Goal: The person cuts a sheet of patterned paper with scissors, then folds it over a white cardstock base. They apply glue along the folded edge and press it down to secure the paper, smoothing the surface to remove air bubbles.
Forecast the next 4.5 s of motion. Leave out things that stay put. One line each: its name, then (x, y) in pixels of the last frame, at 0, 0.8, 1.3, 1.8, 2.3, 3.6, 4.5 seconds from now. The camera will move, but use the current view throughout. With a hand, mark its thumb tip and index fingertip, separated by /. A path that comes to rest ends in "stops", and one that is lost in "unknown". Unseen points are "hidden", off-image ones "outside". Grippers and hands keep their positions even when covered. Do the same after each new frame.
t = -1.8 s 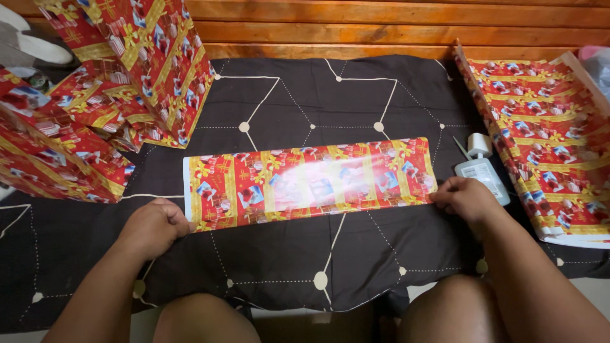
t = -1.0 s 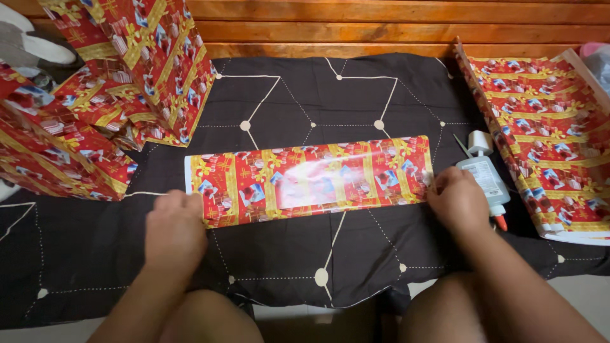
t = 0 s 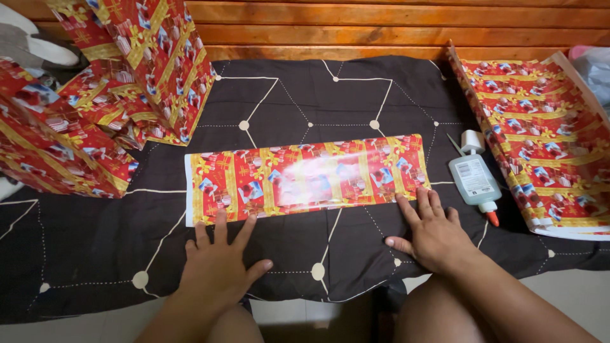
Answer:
left hand: (269, 264)/(251, 214) (309, 262)/(278, 215) (318, 255)/(278, 209) (340, 255)/(306, 208) (342, 254)/(324, 211) (240, 246)/(200, 214) (261, 235)/(221, 206)
right hand: (388, 240)/(402, 194) (384, 239)/(402, 192) (356, 268)/(364, 201) (338, 274)/(344, 209) (336, 280)/(341, 208) (385, 243)/(422, 194) (337, 260)/(352, 203)

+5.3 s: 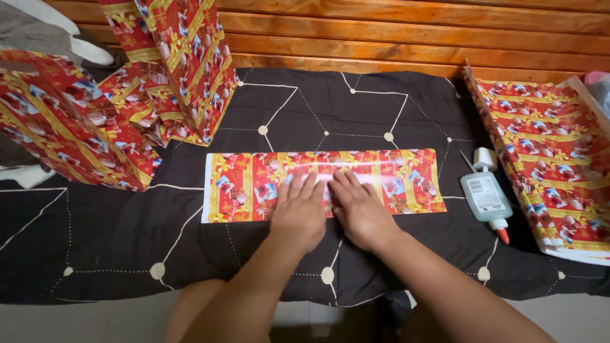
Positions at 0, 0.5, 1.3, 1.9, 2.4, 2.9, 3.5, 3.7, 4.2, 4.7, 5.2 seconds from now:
folded strip of red and gold wrapping paper: (323, 185) (325, 185) (325, 185) (326, 185) (320, 184) (323, 179) (320, 186) (320, 186) (320, 184) (324, 182) (339, 142)
left hand: (324, 207)/(320, 182) (328, 201)/(321, 173) (326, 187)/(318, 161) (323, 179)/(310, 151) (261, 170)/(237, 148) (284, 185)/(273, 154) (300, 177)/(278, 149) (268, 177)/(239, 151) (221, 179)/(196, 167) (218, 172)/(217, 175) (202, 142)/(204, 138)
right hand: (336, 211)/(333, 181) (334, 206)/(334, 178) (328, 189)/(328, 166) (332, 182)/(344, 154) (382, 174)/(403, 148) (355, 180)/(356, 150) (354, 180)/(377, 150) (377, 177)/(401, 149) (409, 176)/(441, 156) (430, 175)/(432, 176) (470, 138)/(469, 133)

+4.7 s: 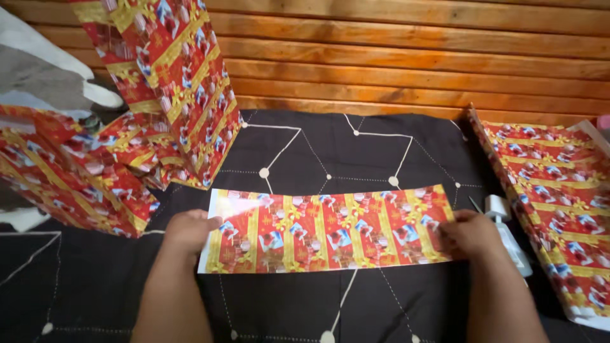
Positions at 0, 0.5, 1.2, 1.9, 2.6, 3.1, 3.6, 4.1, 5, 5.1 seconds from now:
folded strip of red and gold wrapping paper: (330, 232) (345, 194) (336, 178) (333, 220) (335, 218) (337, 186) (330, 203) (329, 203) (331, 198) (330, 198)
left hand: (222, 219)/(221, 222) (207, 192)/(210, 188) (221, 192)/(222, 197) (229, 196)/(233, 200) (220, 196)/(222, 194) (195, 181)/(189, 174) (205, 206)/(212, 209) (220, 217)/(218, 209) (341, 227)/(345, 223) (342, 225)/(343, 223)
right hand: (440, 225)/(443, 227) (480, 192)/(479, 186) (452, 209)/(455, 199) (451, 234)/(446, 208) (449, 209)/(453, 195) (479, 186)/(477, 178) (463, 215)/(450, 204) (441, 221)/(437, 208) (366, 239)/(363, 220) (363, 238)/(360, 220)

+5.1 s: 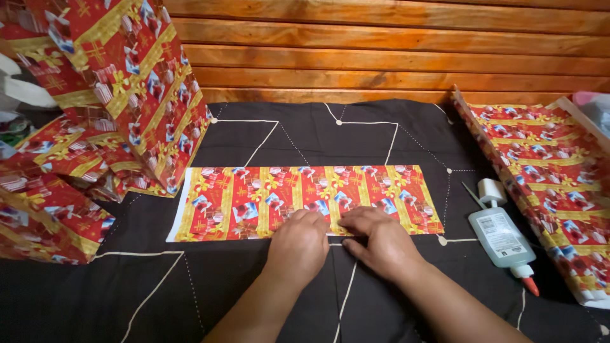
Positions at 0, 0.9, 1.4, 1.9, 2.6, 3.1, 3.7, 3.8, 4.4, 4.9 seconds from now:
folded strip of red and gold wrapping paper: (307, 201) (309, 198) (315, 177) (315, 187) (297, 221) (311, 190) (333, 171) (331, 177) (316, 192) (316, 197)
left hand: (323, 231)/(324, 230) (320, 224)/(321, 224) (231, 187)/(228, 185) (303, 214)/(298, 179) (266, 192)/(265, 190) (274, 181)/(270, 167) (333, 223)/(338, 187) (331, 214)/(334, 184) (343, 213)/(342, 210) (338, 207)/(339, 204)
right hand: (348, 244)/(344, 224) (341, 225)/(340, 218) (411, 187)/(413, 184) (376, 206)/(379, 204) (430, 189)/(430, 186) (446, 183)/(442, 176) (440, 195)/(436, 199) (442, 198)/(437, 200) (372, 226)/(378, 201) (365, 208)/(366, 205)

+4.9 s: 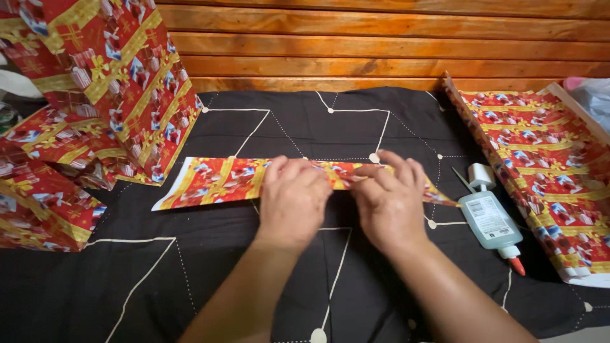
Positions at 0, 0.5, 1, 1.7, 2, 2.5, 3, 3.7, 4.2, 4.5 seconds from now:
folded strip of red and gold wrapping paper: (305, 179) (303, 160) (311, 176) (308, 170) (282, 151) (312, 174) (311, 175) (316, 175) (310, 185) (310, 185)
left hand: (327, 188)/(328, 185) (216, 164)/(213, 164) (302, 182)/(286, 147) (296, 179)/(297, 175) (262, 166)/(260, 163) (284, 184)/(284, 183) (208, 212)/(197, 172) (265, 207)/(264, 202) (226, 206)/(223, 211) (230, 204)/(223, 211)
right hand: (355, 190)/(355, 186) (399, 169)/(400, 167) (376, 171)/(378, 170) (378, 181)/(381, 179) (442, 153)/(447, 154) (403, 183)/(407, 178) (396, 188)/(395, 181) (402, 206)/(400, 201) (397, 209)/(399, 208) (393, 205)/(398, 203)

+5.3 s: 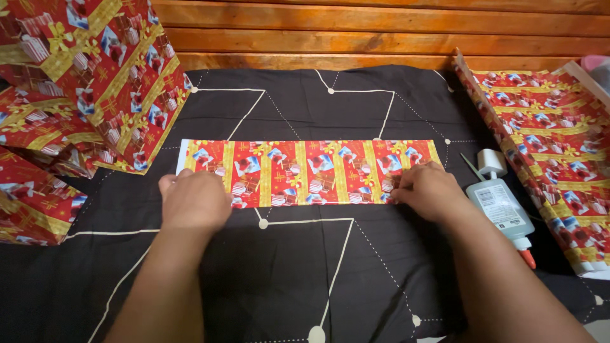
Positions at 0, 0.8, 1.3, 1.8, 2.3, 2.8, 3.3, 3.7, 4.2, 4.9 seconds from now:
left hand: (225, 195)/(218, 190) (370, 250)/(350, 198) (369, 249)/(349, 199) (370, 250)/(349, 199) (360, 240)/(348, 201) (343, 205)/(343, 201) (341, 221)/(337, 187) (319, 224)/(298, 185) (257, 217)/(234, 183) (189, 214)/(152, 174)
right hand: (394, 198)/(400, 194) (393, 196)/(401, 191) (394, 197)/(402, 193) (394, 196)/(401, 191) (363, 206)/(358, 195) (358, 211)/(355, 201) (345, 241)/(363, 192) (354, 245)/(392, 194) (374, 233)/(421, 190) (390, 214)/(439, 170)

